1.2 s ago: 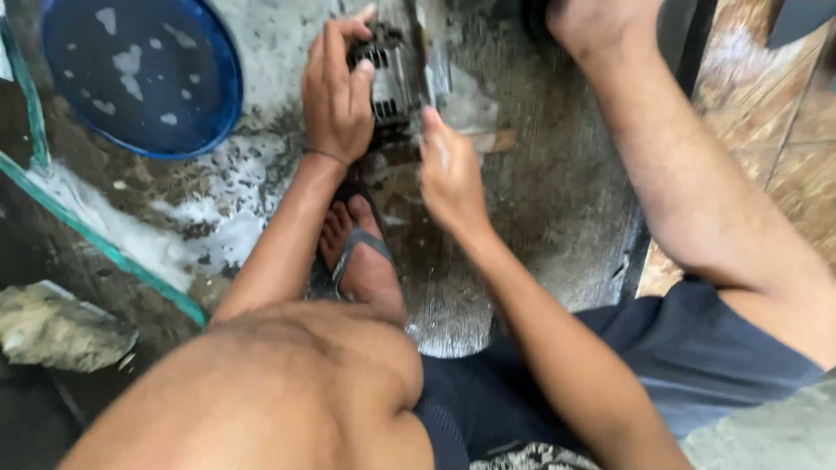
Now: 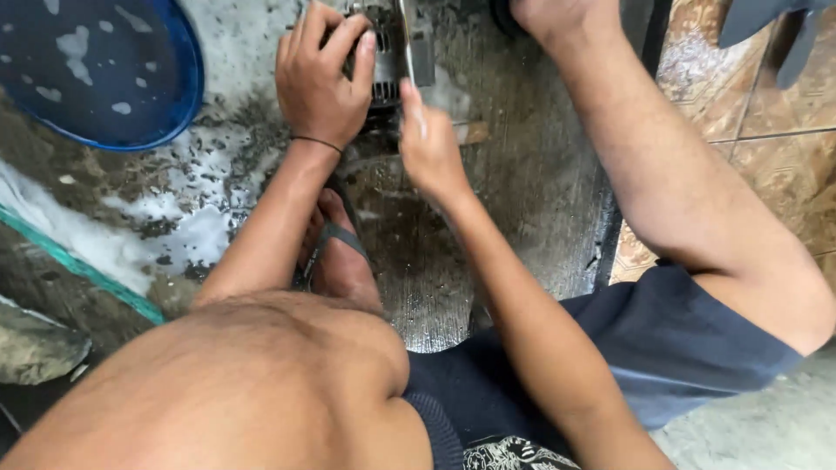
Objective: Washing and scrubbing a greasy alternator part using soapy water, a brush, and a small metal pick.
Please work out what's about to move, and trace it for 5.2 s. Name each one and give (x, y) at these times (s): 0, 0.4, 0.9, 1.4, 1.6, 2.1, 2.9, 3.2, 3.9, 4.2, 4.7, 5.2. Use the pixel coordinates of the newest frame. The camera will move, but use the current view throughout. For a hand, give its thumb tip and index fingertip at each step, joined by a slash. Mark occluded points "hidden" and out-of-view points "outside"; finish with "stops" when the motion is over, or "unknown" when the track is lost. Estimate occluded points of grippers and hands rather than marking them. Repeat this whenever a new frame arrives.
red-handled wire brush: (408, 52) (409, 30) (407, 126) (414, 39) (416, 83) (415, 74) (404, 46) (414, 79) (509, 45) (556, 167) (553, 173) (576, 171)
left hand: (371, 37)/(368, 22) (372, 32)/(368, 17) (355, 3)/outside (358, 25)/(353, 14) (362, 28)/(359, 17) (367, 16)/(364, 8) (366, 37)/(363, 25) (357, 28)/(357, 14) (335, 23)/(350, 15) (334, 25)/(348, 7) outside (378, 101)/(399, 3)
right hand: (410, 122)/(401, 97) (416, 93)/(399, 136) (420, 165)/(401, 184) (421, 114)/(403, 163) (416, 153)/(414, 116) (415, 140)/(400, 177) (399, 127)/(395, 89) (415, 150)/(397, 188) (520, 98)/(505, 161) (544, 235)/(537, 238) (546, 242)/(537, 256) (573, 242)/(551, 243)

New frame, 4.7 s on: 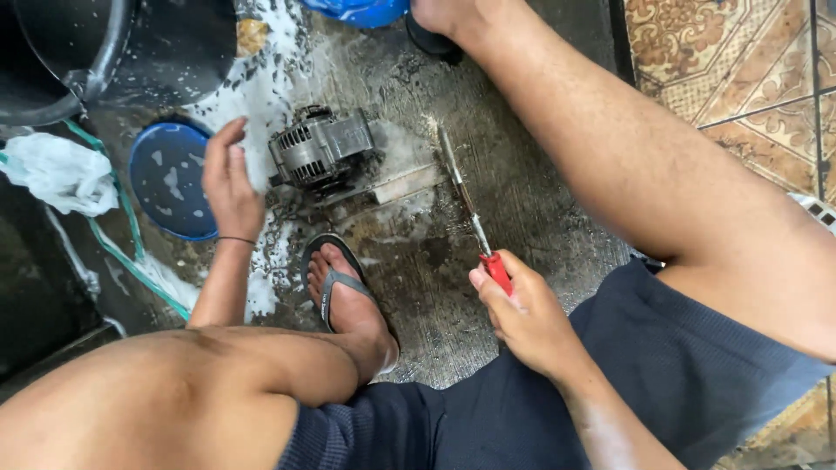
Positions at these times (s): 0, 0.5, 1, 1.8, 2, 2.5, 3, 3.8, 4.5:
gray metal alternator: (320, 149) (338, 139) (323, 143) (320, 175) (305, 176) (344, 146) (334, 170) (316, 181) (309, 168)
red-handled wire brush: (469, 209) (476, 204) (486, 200) (459, 195) (456, 194) (468, 183) (430, 82) (329, 30) (295, 32)
left hand: (234, 146)/(248, 120) (346, 182)/(336, 108) (331, 174)/(320, 119) (328, 199)/(311, 164) (321, 196)/(299, 168) (344, 171)/(313, 137) (317, 173)/(315, 122) (330, 158)/(352, 144) (358, 202)/(275, 147)
right hand: (477, 278)/(473, 294) (489, 276)/(471, 280) (496, 274)/(480, 276) (471, 257)/(458, 262) (469, 258)/(457, 263) (471, 248)/(464, 256) (404, 188)/(426, 187) (317, 164)/(349, 139) (303, 145)/(320, 121)

